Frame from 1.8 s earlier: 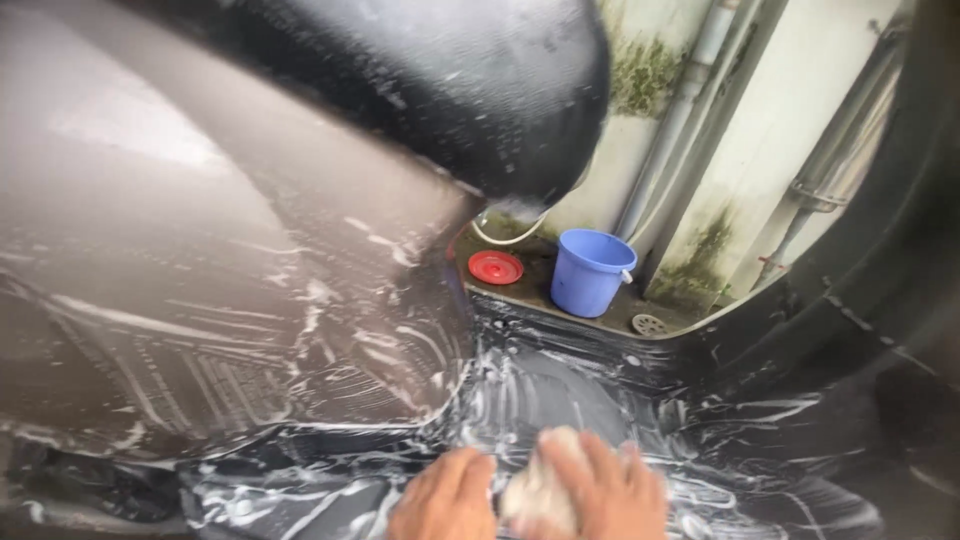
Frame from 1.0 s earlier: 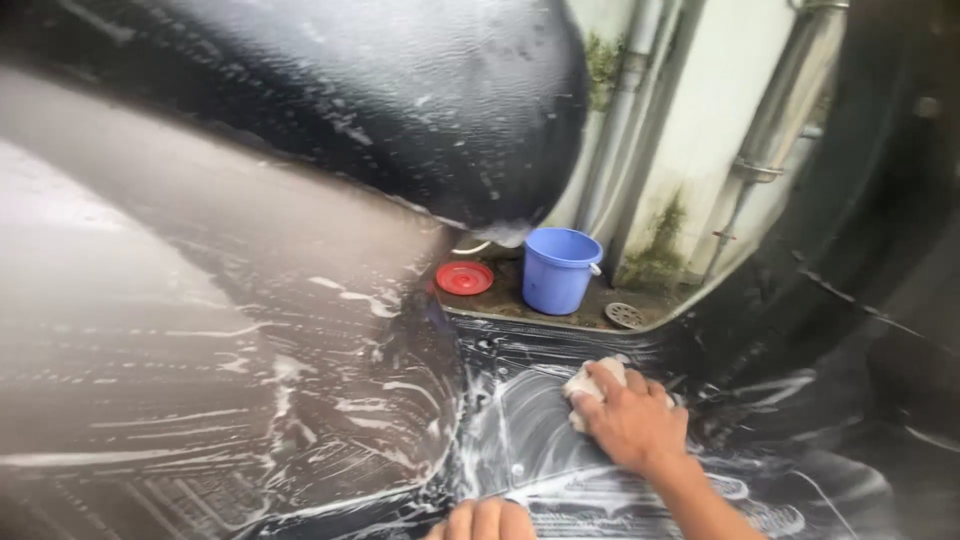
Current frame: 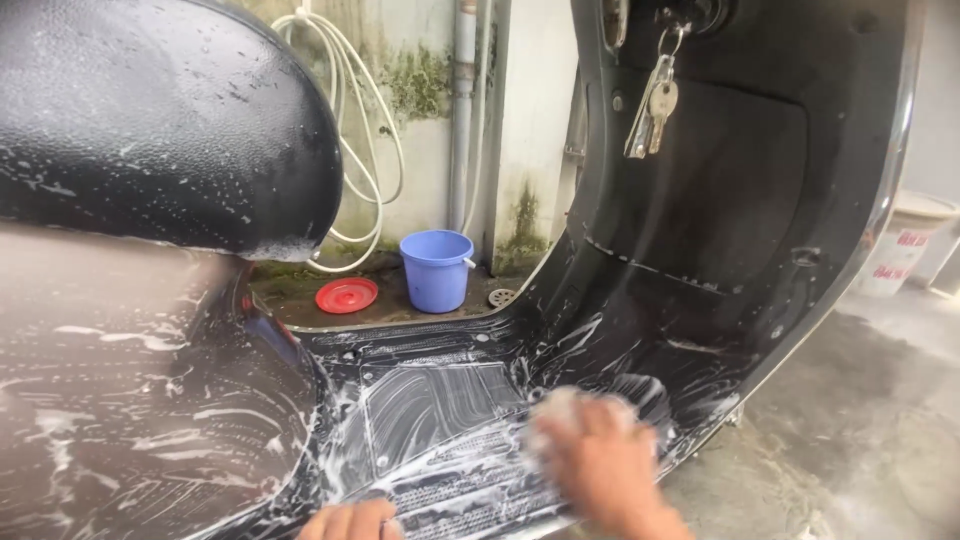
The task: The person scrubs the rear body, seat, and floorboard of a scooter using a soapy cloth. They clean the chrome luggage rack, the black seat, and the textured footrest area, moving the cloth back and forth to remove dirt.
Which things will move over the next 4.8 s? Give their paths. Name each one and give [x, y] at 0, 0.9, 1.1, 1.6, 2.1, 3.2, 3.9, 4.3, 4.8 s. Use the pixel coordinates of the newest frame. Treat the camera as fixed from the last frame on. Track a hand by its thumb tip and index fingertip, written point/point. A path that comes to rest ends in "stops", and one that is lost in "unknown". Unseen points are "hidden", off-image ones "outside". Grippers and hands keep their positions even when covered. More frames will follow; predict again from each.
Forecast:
soapy white cloth: [564, 423] [366, 484] outside [404, 457] [466, 465] [477, 464] [619, 390] [445, 461] [369, 387]
left hand: [384, 518]/[392, 516] outside outside outside [393, 525]/[377, 519] [402, 529]/[387, 500] [400, 535]/[387, 508] [380, 528]/[376, 524] unknown
right hand: [558, 444]/[552, 407] outside/[336, 494] outside/[299, 530] [404, 473]/[410, 439] [442, 493]/[472, 433] [464, 466]/[483, 425] [585, 412]/[605, 381] [434, 473]/[454, 416] [354, 392]/[371, 376]

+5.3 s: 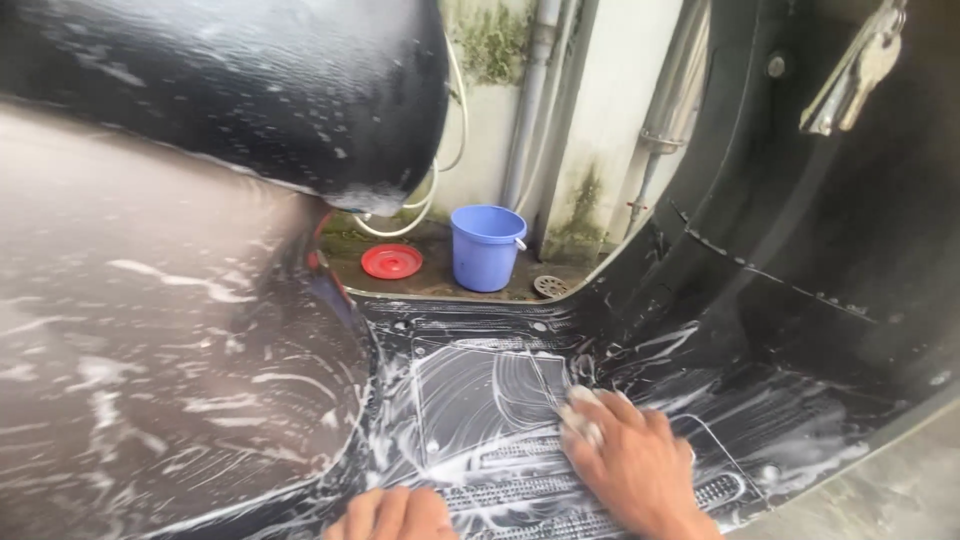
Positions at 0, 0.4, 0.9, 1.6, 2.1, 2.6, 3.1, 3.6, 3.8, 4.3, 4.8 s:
soapy white cloth: [582, 415] [516, 466] [649, 448] [421, 386] [455, 369] [406, 400] [522, 371] [731, 423] [761, 421] [549, 449] [649, 449]
left hand: [440, 539]/outside [445, 521]/[437, 535] [446, 531]/outside outside outside outside unknown
right hand: [561, 433]/[569, 404] [516, 490]/[516, 455] [634, 442]/[655, 433] [392, 418]/[401, 393] [442, 386]/[442, 362] [389, 421]/[392, 392] [506, 384]/[513, 367] [694, 448]/[712, 404] [718, 446]/[735, 406] [542, 470]/[536, 439] [630, 462]/[630, 434]

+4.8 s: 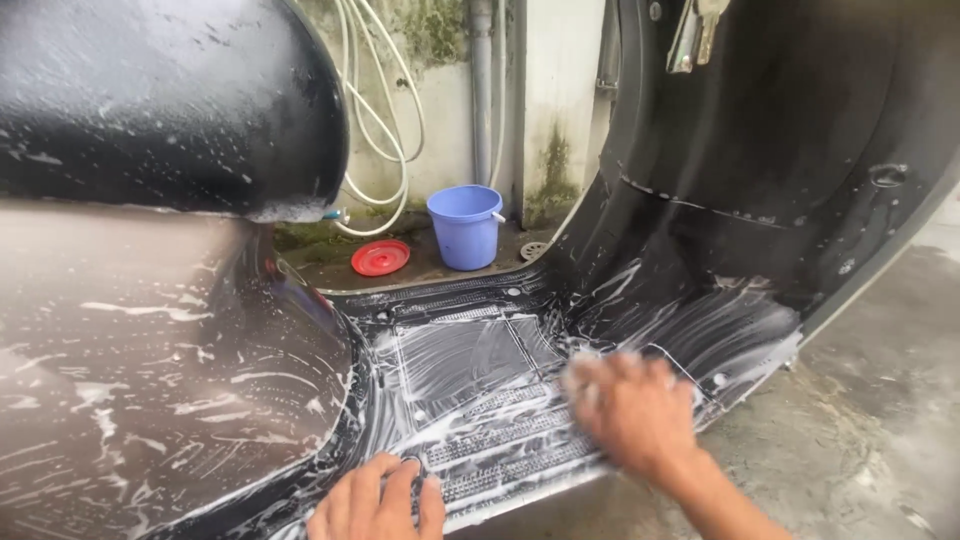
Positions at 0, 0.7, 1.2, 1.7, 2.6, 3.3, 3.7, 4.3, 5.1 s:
soapy white cloth: [588, 378] [372, 469] [369, 440] [458, 351] [608, 370] [537, 369] [567, 405] [550, 387] [574, 373]
left hand: [421, 482]/[412, 470] [223, 533]/[246, 510] [250, 524]/outside [308, 487]/[309, 473] [432, 478]/[421, 461] stops
right hand: [570, 392]/[573, 369] [369, 506]/[359, 469] [363, 457]/[357, 432] [441, 359]/[448, 359] [606, 374]/[612, 347] [521, 375]/[529, 384] [551, 405]/[557, 386] [546, 394]/[553, 381] [556, 392]/[568, 367]

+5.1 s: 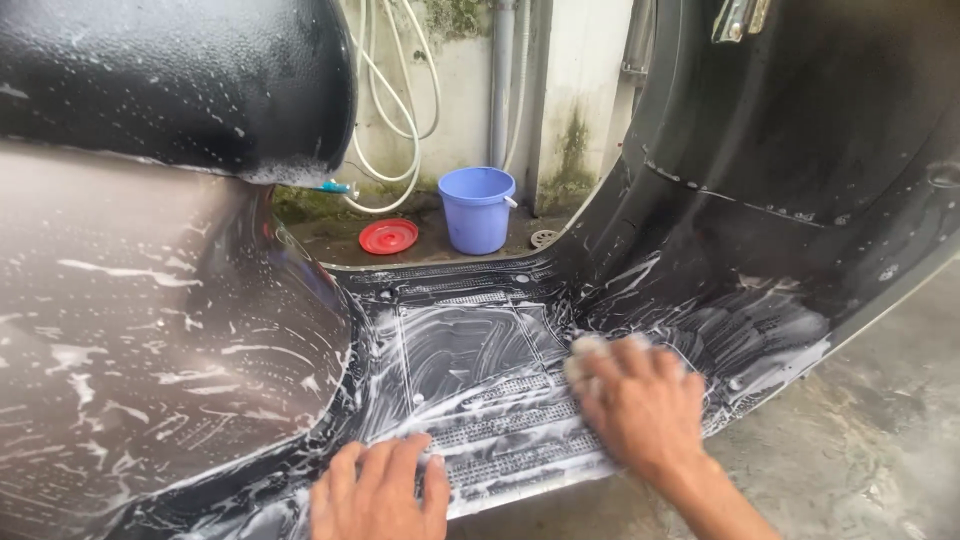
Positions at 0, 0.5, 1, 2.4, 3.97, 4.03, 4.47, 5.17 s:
soapy white cloth: [591, 360] [561, 313] [651, 275] [369, 434] [426, 368] [425, 366] [467, 277] [686, 322]
left hand: [433, 463]/[421, 438] [430, 452]/[419, 439] [457, 428]/[450, 421] [304, 500]/[308, 466] unknown
right hand: [571, 378]/[585, 353] [540, 350]/[541, 321] [665, 331]/[632, 290] [362, 459]/[358, 433] [406, 399]/[398, 347] [405, 409]/[383, 364] [445, 284]/[458, 270] [637, 345]/[643, 312]

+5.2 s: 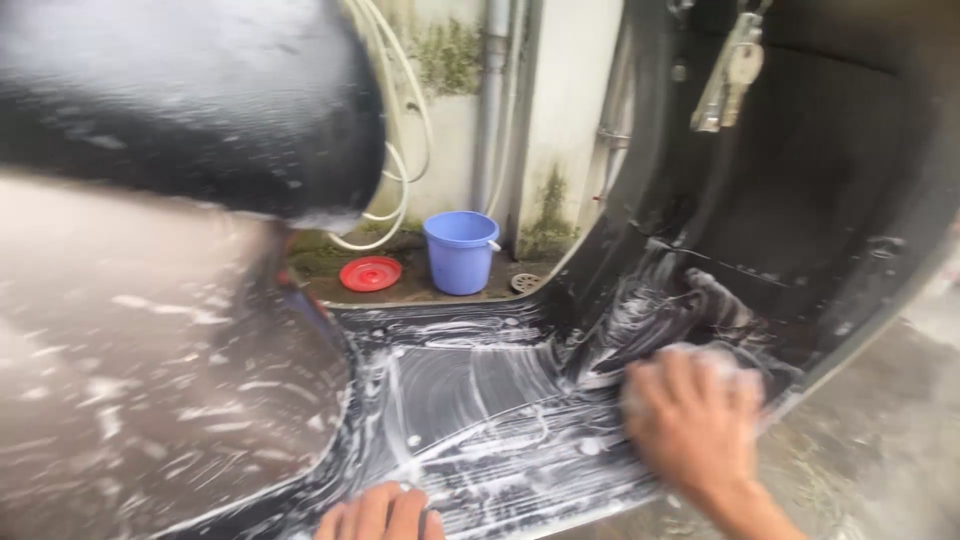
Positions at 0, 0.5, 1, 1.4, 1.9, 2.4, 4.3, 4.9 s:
soapy white cloth: [678, 375] [463, 491] [557, 421] [717, 380] [504, 422] [436, 421] [503, 349] [647, 386]
left hand: [426, 509]/[419, 499] [394, 530]/[396, 500] [407, 517]/[403, 498] [412, 519]/[409, 501] [377, 516]/[375, 480] [314, 527]/[313, 492] unknown
right hand: [633, 396]/[637, 365] [456, 507]/[453, 454] [527, 439]/[531, 401] [664, 396]/[659, 379] [466, 456]/[471, 416] [408, 459]/[411, 425] [484, 367]/[491, 354] [600, 406]/[624, 375]

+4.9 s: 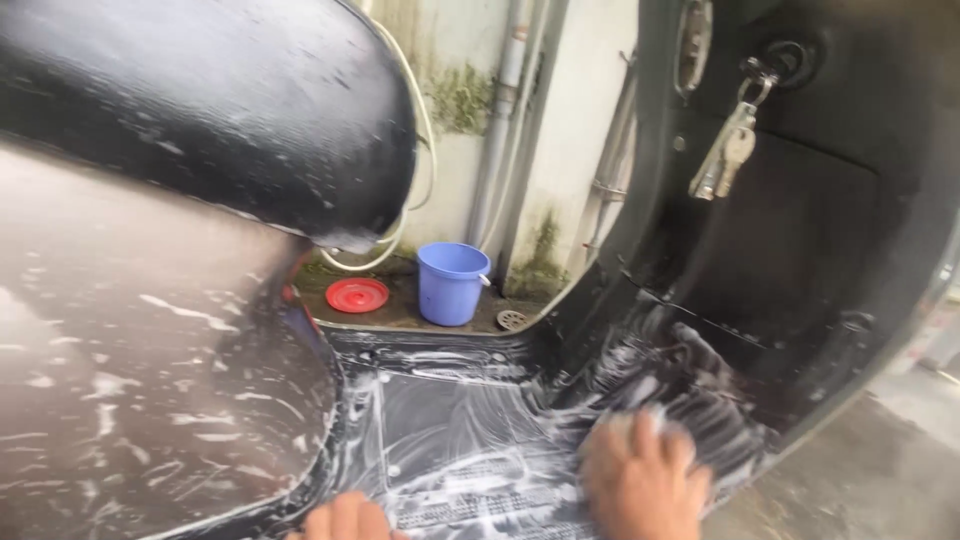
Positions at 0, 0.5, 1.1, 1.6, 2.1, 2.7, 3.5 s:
soapy white cloth: [630, 435] [520, 462] [523, 481] [417, 527] [405, 415] [557, 462] [524, 494]
left hand: [396, 523]/[372, 538] [389, 539]/[363, 535] [397, 532]/[371, 533] [362, 519]/[360, 513] outside/[301, 533] outside/[375, 533] outside/[362, 539]
right hand: [583, 451]/[608, 422] [514, 478]/[526, 441] [507, 486]/[515, 463] outside/[408, 495] [362, 450]/[385, 409] [512, 471]/[544, 443] [501, 508]/[522, 469]

